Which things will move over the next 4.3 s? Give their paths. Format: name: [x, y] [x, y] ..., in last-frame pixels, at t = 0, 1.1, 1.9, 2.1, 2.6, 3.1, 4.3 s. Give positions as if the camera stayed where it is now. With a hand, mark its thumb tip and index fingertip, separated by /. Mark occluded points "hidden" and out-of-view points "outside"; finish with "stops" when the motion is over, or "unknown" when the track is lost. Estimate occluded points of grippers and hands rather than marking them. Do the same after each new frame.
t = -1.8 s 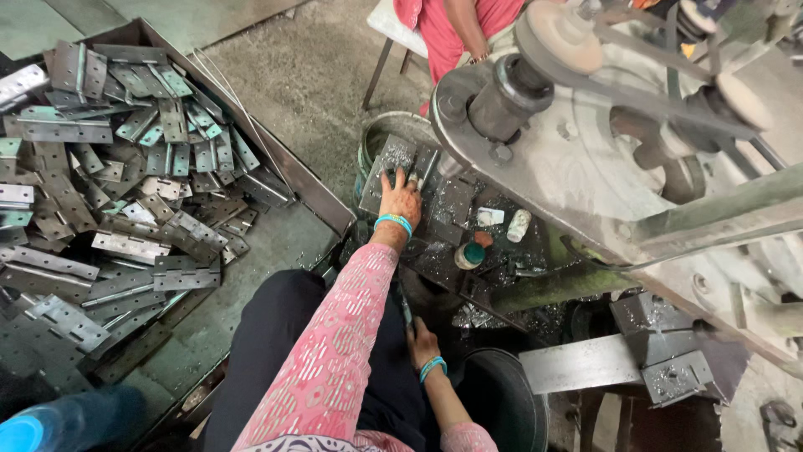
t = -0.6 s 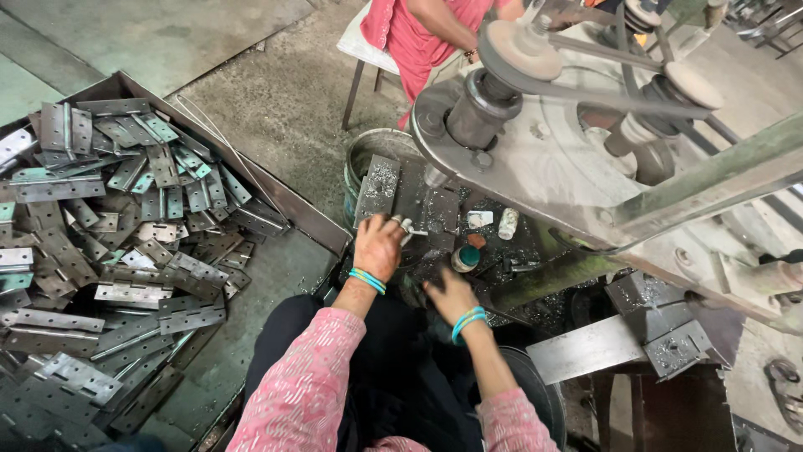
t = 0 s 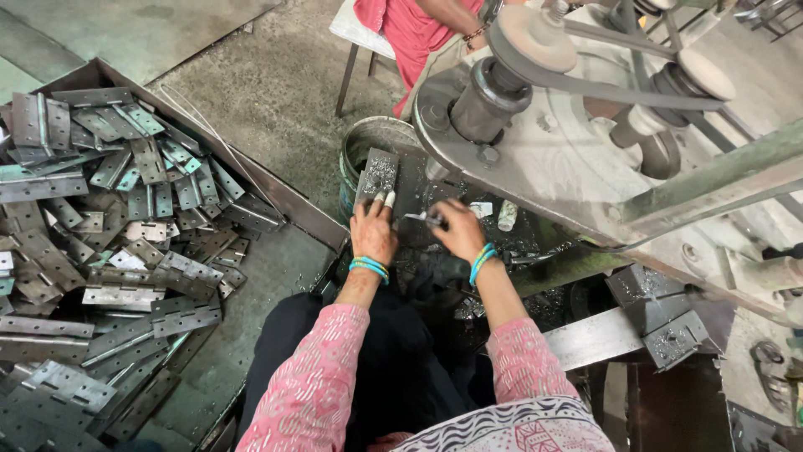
steel butt hinge: [415, 220] [399, 210] [407, 210] [405, 209] [406, 199] [409, 189] [413, 175]
bent metal lever handle: hidden [414, 276] [415, 295] [412, 314] [413, 307] [416, 291] [416, 304]
left hand: [387, 229]/[389, 197] [384, 238]/[386, 220] [397, 234]/[393, 227] [402, 235]/[394, 225] [403, 227]/[399, 221] [405, 219]/[403, 204] [404, 220]/[399, 209]
right hand: [434, 228]/[434, 215] [416, 290]/[434, 263] [419, 322]/[433, 316] [416, 334]/[426, 321] [415, 336]/[429, 322] [422, 314]/[433, 301] [423, 323]/[431, 313]

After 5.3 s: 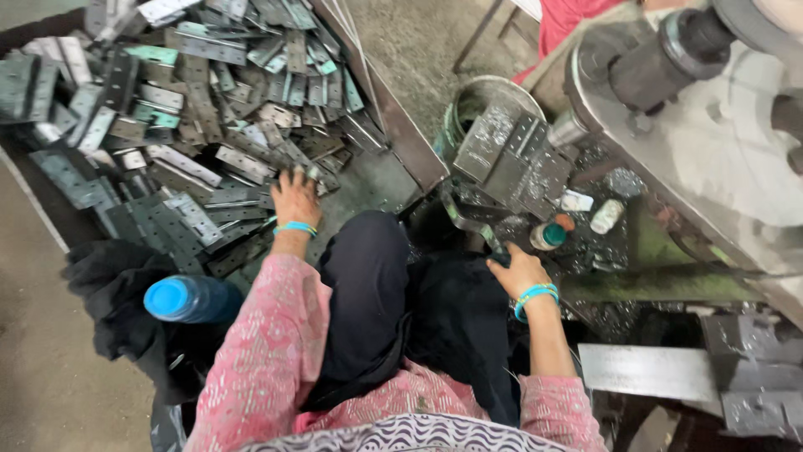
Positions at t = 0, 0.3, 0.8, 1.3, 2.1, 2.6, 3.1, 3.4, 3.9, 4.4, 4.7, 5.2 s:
steel butt hinge: [301, 167] [301, 167] [313, 158] [332, 168] [448, 156] [542, 181] [525, 156] [528, 152] [531, 149] [537, 146] [534, 145] [533, 139]
bent metal lever handle: [484, 234] [490, 232] [490, 228] [490, 235] [490, 234] [499, 238] [495, 242] [481, 264] [483, 254] [483, 260] [474, 265] [479, 254]
left hand: [315, 199]/[312, 177] [305, 173]/[299, 154] [298, 171]/[299, 152] [299, 166]/[308, 146] [371, 152]/[391, 133] [489, 217]/[512, 209] [494, 197]/[499, 178] [496, 193]/[499, 177] [499, 181]/[501, 169] [499, 183]/[498, 171] [499, 176]/[495, 162] [505, 170]/[499, 160]
right hand: [489, 263]/[509, 243] [495, 262]/[516, 247] [492, 262]/[512, 244] [491, 265]/[508, 248] [487, 260]/[502, 254] [495, 268]/[510, 256] [493, 268]/[516, 245] [469, 298]/[491, 278] [476, 287]/[497, 265] [474, 287]/[493, 268] [461, 294]/[483, 277] [474, 285]/[494, 265]

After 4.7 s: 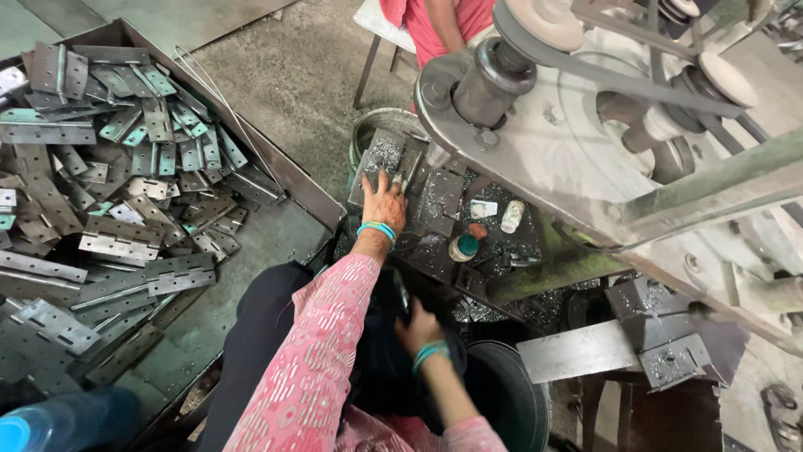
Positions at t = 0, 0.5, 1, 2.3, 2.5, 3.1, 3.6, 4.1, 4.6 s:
steel butt hinge: [413, 171] [413, 166] [418, 161] [407, 202] [431, 213] [406, 195] [411, 192] [408, 179] [406, 167]
left hand: [404, 202]/[398, 190] [409, 195]/[402, 186] [413, 191]/[410, 174] [398, 218]/[404, 204] [406, 197]/[405, 189] [397, 225]/[396, 215] [401, 217]/[399, 205] [402, 200]/[402, 184] [405, 191]/[405, 176]
right hand: [395, 323]/[413, 300] [403, 311]/[419, 287] [394, 328]/[413, 306] [426, 271]/[445, 250] [448, 226]/[463, 215] [406, 259]/[417, 230] [393, 326]/[411, 300] [392, 323]/[410, 301] [394, 317]/[410, 299]

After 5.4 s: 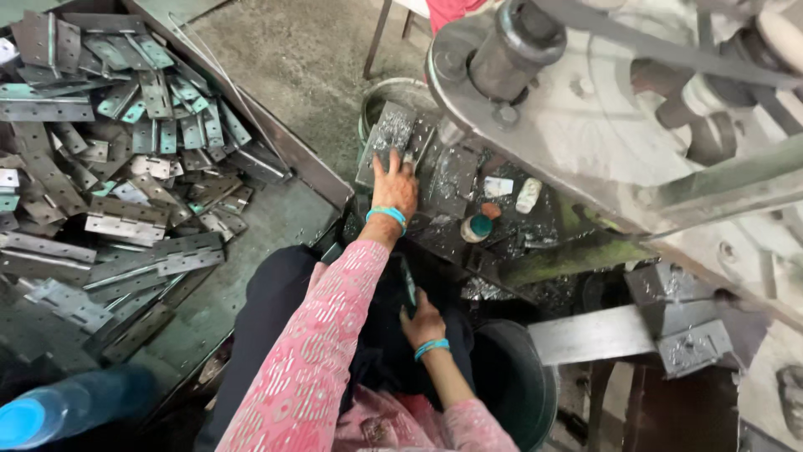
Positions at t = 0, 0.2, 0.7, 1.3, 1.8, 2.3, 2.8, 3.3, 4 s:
steel butt hinge: [188, 255] [188, 255] [188, 255] [188, 255] [193, 267] [292, 187] [425, 186] [420, 177] [417, 164]
left hand: [412, 187]/[409, 172] [414, 183]/[411, 173] [416, 170]/[415, 152] [258, 216]/[259, 207] [220, 283]/[219, 266] [308, 190]/[285, 165] [408, 221]/[412, 204] [409, 210]/[410, 190] [409, 193]/[408, 180]
right hand: [399, 309]/[416, 288] [409, 303]/[427, 277] [403, 309]/[420, 287] [414, 298]/[426, 277] [415, 300]/[427, 283] [419, 310]/[431, 290] [415, 306]/[429, 280] [402, 323]/[420, 297] [404, 317]/[422, 291]

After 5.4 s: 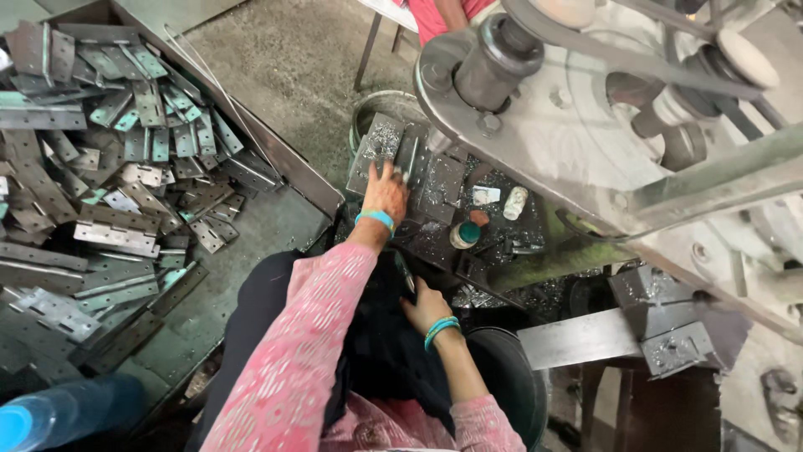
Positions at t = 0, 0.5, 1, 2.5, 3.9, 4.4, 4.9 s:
steel butt hinge: [410, 158] [401, 195] [430, 213] [403, 175] [413, 154] stops
left hand: [402, 196]/[401, 186] [389, 226]/[390, 213] [412, 212]/[416, 194] [398, 207]/[396, 195] [406, 192]/[400, 177] stops
right hand: [403, 301]/[416, 281] [404, 305]/[417, 278] [434, 227]/[449, 205] [402, 302]/[416, 278] [401, 307]/[416, 282] [406, 298]/[419, 273] [400, 309]/[416, 283]

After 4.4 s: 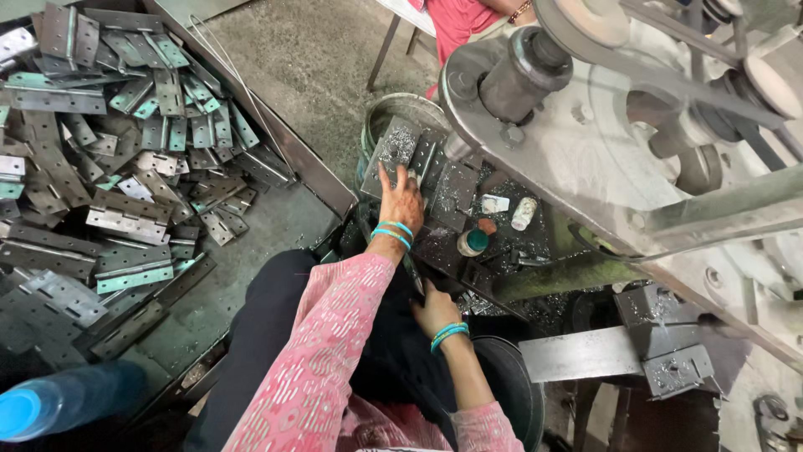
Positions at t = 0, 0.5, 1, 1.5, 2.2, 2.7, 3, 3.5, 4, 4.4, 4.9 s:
steel butt hinge: [128, 220] [128, 220] [128, 220] [128, 220] [104, 238] [174, 234] [311, 209] [451, 201] [433, 183] stops
bent metal lever handle: [413, 272] [408, 288] [404, 296] [420, 284] [414, 277] [422, 276] [421, 276] [422, 274] [415, 287] [416, 283] [412, 294]
left hand: [425, 200]/[413, 185] [422, 199]/[416, 181] [420, 194]/[417, 181] [341, 180]/[335, 165] [169, 231]/[142, 216] [180, 236]/[141, 217] [287, 222]/[289, 189] [408, 235]/[430, 220] [409, 220]/[412, 206] [416, 219]/[413, 208] [416, 219]/[414, 209]
right hand: [412, 304]/[425, 280] [404, 315]/[422, 290] [395, 321]/[413, 300] [422, 309]/[436, 293] [422, 310]/[433, 293] [421, 312]/[435, 292] [415, 311]/[430, 290] [413, 314]/[431, 289] [407, 323]/[426, 296] [411, 317]/[427, 292] [406, 325]/[423, 299]

